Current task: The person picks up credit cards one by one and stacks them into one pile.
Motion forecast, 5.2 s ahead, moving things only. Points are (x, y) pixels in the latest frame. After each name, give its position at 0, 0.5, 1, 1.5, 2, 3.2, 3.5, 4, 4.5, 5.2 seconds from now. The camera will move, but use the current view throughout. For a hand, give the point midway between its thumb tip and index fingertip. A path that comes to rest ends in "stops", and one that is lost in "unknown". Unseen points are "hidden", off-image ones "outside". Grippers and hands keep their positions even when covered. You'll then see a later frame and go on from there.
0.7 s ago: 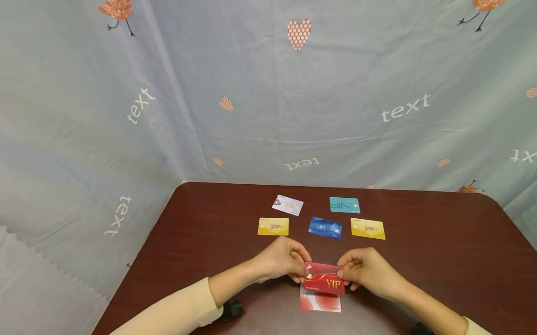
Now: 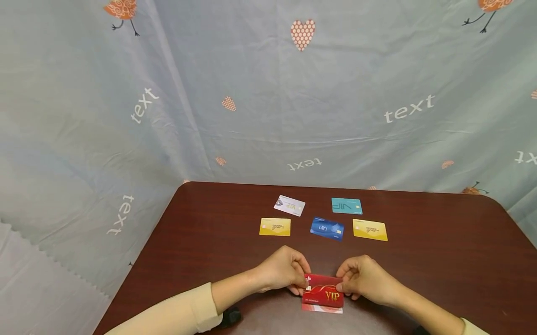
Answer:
left hand: (298, 279) (298, 284) (294, 288) (294, 288) (295, 288) (297, 277) (297, 260) (295, 234) (294, 214) (297, 210)
right hand: (323, 282) (323, 289) (321, 290) (322, 290) (322, 290) (323, 281) (328, 267) (334, 247) (336, 228) (333, 223)

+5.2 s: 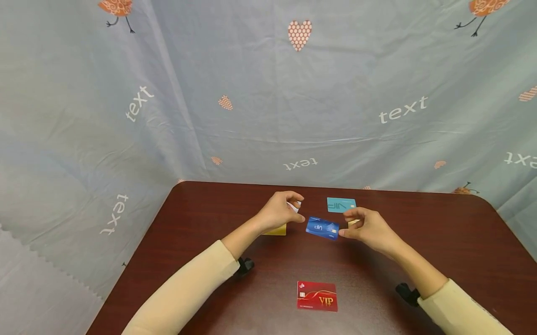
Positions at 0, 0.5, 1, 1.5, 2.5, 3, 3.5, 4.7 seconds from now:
left hand: (293, 209) (298, 214) (301, 221) (302, 224) (300, 224) (300, 224) (299, 224) (299, 218)

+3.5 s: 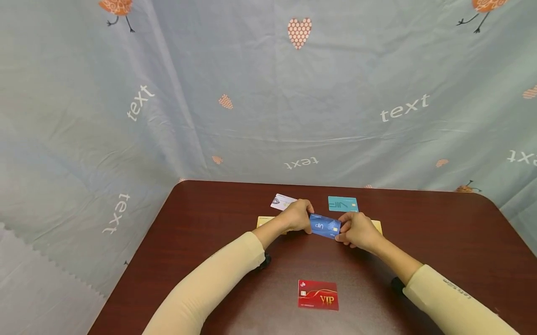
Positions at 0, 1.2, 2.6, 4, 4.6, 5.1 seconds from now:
dark blue VIP card: (325, 226) (323, 225) (322, 235) (318, 254) (319, 266) (317, 279)
left hand: (300, 223) (300, 217) (297, 228) (291, 247) (293, 258) (291, 269)
right hand: (324, 230) (325, 221) (324, 230) (319, 247) (320, 258) (318, 270)

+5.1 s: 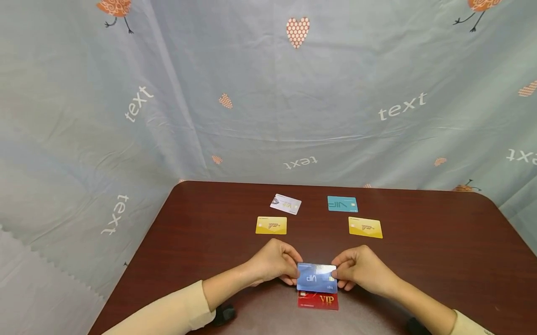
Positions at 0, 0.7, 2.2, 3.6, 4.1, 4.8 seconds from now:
dark blue VIP card: (317, 278) (317, 291) stops
left hand: (291, 269) (291, 281) (291, 287) (276, 257) (260, 242) (243, 224)
right hand: (318, 270) (318, 283) (319, 288) (319, 252) (313, 239) (295, 221)

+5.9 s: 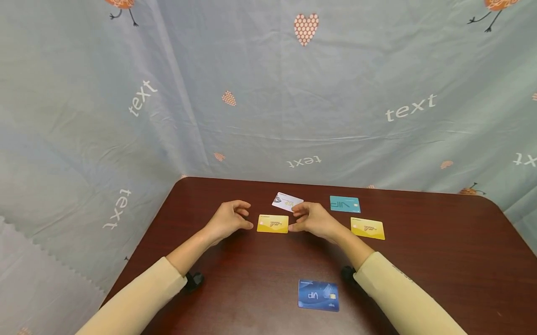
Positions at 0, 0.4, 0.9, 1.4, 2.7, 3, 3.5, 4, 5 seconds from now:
yellow card: (273, 224) (273, 224) (273, 224) (273, 224) (273, 223) (273, 223) (273, 224) (275, 224) (287, 231)
left hand: (241, 215) (245, 218) (247, 219) (249, 221) (249, 222) (249, 222) (251, 219) (252, 217) (264, 224)
right hand: (278, 218) (276, 220) (276, 221) (275, 223) (274, 223) (274, 221) (275, 219) (277, 218) (289, 225)

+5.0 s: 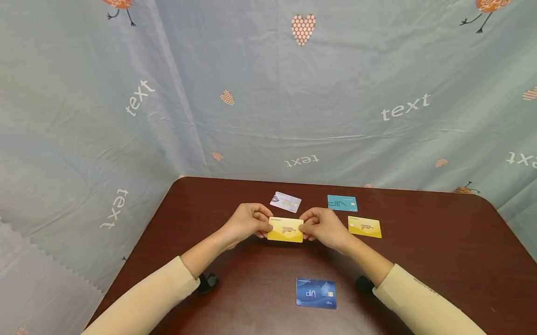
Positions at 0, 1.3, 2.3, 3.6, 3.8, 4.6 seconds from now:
yellow card: (285, 230) (305, 252) (316, 272) (317, 290) stops
left hand: (262, 223) (279, 245) (288, 264) (291, 282) stops
right hand: (287, 224) (307, 243) (318, 262) (319, 282) stops

